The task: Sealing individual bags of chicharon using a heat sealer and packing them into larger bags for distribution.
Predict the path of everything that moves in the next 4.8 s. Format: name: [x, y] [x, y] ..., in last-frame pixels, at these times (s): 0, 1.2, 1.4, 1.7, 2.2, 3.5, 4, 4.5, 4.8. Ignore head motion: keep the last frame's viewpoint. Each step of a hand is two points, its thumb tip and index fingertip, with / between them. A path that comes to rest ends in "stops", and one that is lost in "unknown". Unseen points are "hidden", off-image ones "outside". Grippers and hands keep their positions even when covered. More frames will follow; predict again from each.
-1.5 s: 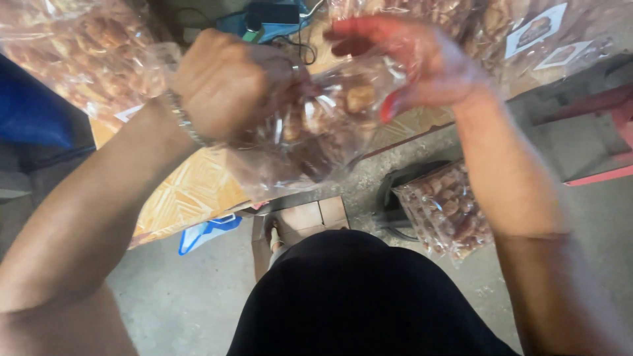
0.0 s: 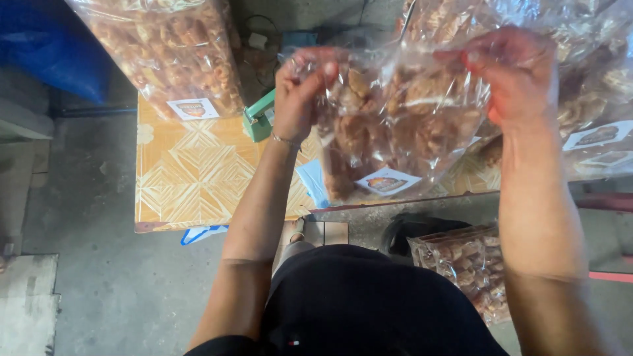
clear labeled bag of chicharon: [398, 127] [361, 145] [359, 146] [355, 150] [351, 149] [349, 172] [352, 169] stops
green heat sealer lever with black knob: [263, 106] [263, 106] [263, 106] [263, 106] [263, 106] hidden [298, 83] [298, 89] [299, 94]
left hand: [334, 68]/[332, 58] [297, 99]/[299, 110] [280, 94]/[276, 90] [283, 103]/[285, 111] [305, 92]/[305, 94] [356, 19]/[344, 30] [354, 50]/[356, 43] stops
right hand: [463, 52]/[470, 49] [342, 71]/[349, 68] [335, 74]/[340, 71] [336, 71]/[338, 63] [336, 74]/[335, 71] [345, 87]/[348, 93] stops

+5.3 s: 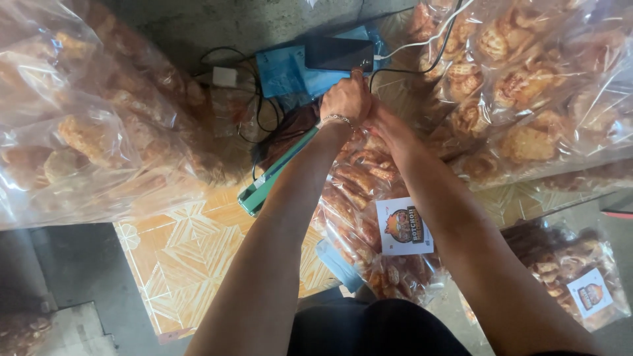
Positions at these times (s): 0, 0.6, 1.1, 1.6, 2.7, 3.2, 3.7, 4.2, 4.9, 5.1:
clear labeled bag of chicharon: [378, 213] [386, 215] outside outside outside [212, 354] outside [413, 312] [397, 217] [390, 216]
green heat sealer lever with black knob: [292, 156] [288, 168] stops
left hand: [366, 82]/[359, 80] [352, 66]/[350, 50] outside outside outside outside outside outside/[324, 305] [302, 214]/[285, 210] [294, 147]/[276, 138]
right hand: [349, 109]/[348, 112] [358, 122]/[362, 113] [502, 316]/[532, 329] outside outside/[177, 344] [195, 316]/[177, 298] [272, 337]/[275, 289] [483, 315]/[472, 307] [442, 268]/[433, 254] [438, 265]/[430, 256]

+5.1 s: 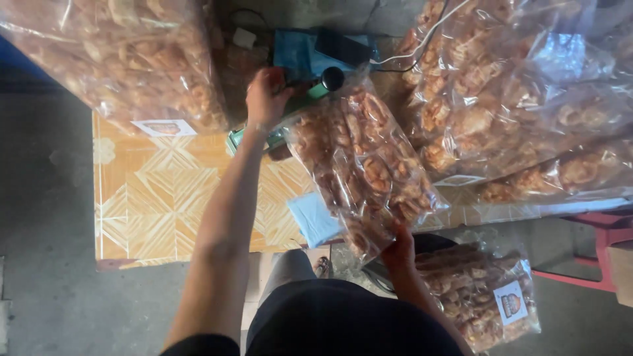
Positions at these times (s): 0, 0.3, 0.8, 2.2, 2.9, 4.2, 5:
clear labeled bag of chicharon: [361, 166] [358, 163] [356, 160] [357, 155] [364, 161] [372, 159] outside
green heat sealer lever with black knob: [289, 107] [289, 107] [289, 107] [289, 107] [280, 109] [278, 101] [528, 279]
left hand: [295, 92]/[282, 80] [308, 98]/[304, 100] [273, 116]/[275, 107] [312, 64]/[303, 66] [344, 55]/[329, 48] [340, 58]/[332, 51] outside/[593, 320]
right hand: [393, 213]/[387, 208] [388, 210]/[389, 210] [384, 203]/[384, 205] [386, 211]/[384, 194] [388, 211]/[382, 198] [391, 204]/[385, 194] outside

